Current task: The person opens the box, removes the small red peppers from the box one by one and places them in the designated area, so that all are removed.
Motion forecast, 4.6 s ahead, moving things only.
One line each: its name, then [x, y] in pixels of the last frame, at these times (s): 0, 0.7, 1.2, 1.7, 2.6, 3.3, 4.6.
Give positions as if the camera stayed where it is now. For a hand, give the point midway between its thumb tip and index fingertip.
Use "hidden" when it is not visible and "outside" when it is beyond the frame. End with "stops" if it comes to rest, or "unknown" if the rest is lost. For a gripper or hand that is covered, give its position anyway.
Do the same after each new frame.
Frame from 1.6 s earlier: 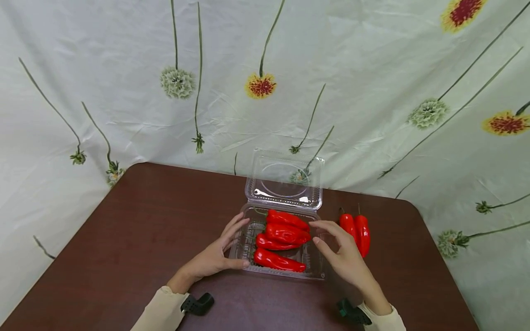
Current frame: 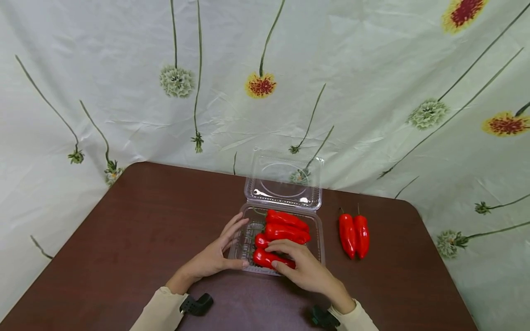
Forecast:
small red pepper: [274, 261] [274, 261] [277, 257] [279, 251] [304, 237] [341, 228] [374, 229]
right hand: [257, 256] [257, 256] [257, 255] [261, 247] [287, 229] [325, 218] [359, 217]

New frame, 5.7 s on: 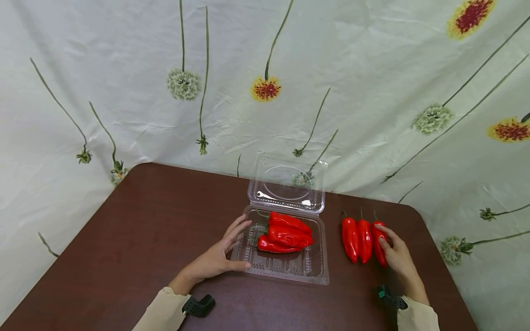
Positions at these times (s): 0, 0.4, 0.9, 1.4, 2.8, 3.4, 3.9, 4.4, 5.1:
right hand: [366, 231] [367, 232] [369, 231] [373, 228] [304, 226] [276, 232] [272, 236] [271, 240] [268, 245]

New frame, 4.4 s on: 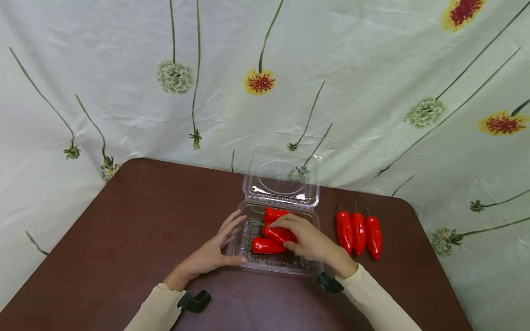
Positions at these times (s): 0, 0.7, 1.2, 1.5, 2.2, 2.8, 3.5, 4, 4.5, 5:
small red pepper: [283, 235] [283, 238] [285, 240] [285, 242] [294, 234] [315, 234] [364, 223] [383, 232] [392, 238] [390, 240]
right hand: [266, 235] [264, 241] [264, 242] [264, 246] [275, 237] [294, 225] [347, 209] [366, 214] [376, 219] [375, 223]

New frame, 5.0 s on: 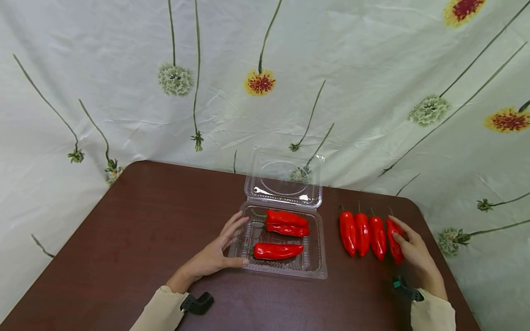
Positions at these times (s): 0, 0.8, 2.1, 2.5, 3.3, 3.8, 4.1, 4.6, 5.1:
right hand: [379, 223] [378, 227] [378, 228] [380, 226] [373, 214] [337, 215] [313, 224] [278, 237] [262, 243]

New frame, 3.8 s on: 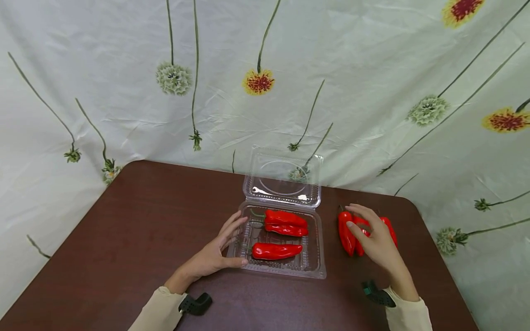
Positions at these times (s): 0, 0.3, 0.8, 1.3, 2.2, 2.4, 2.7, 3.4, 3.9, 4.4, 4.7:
small red pepper: [275, 252] [275, 252] [275, 252] [275, 252] [272, 250] [272, 252] [274, 254] [276, 250] [279, 246] [288, 238] [303, 237]
right hand: [335, 215] [311, 224] [277, 237] [261, 243] [258, 250] [257, 252] [259, 253] [257, 251] [261, 236] [269, 226] [284, 227]

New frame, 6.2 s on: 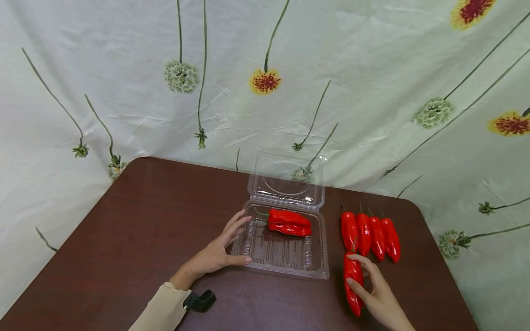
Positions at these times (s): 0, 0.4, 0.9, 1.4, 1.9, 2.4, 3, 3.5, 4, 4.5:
right hand: [334, 267] [336, 270] [336, 268] [340, 266] [344, 266] [344, 266] [348, 262] [345, 250] [321, 238] [294, 228]

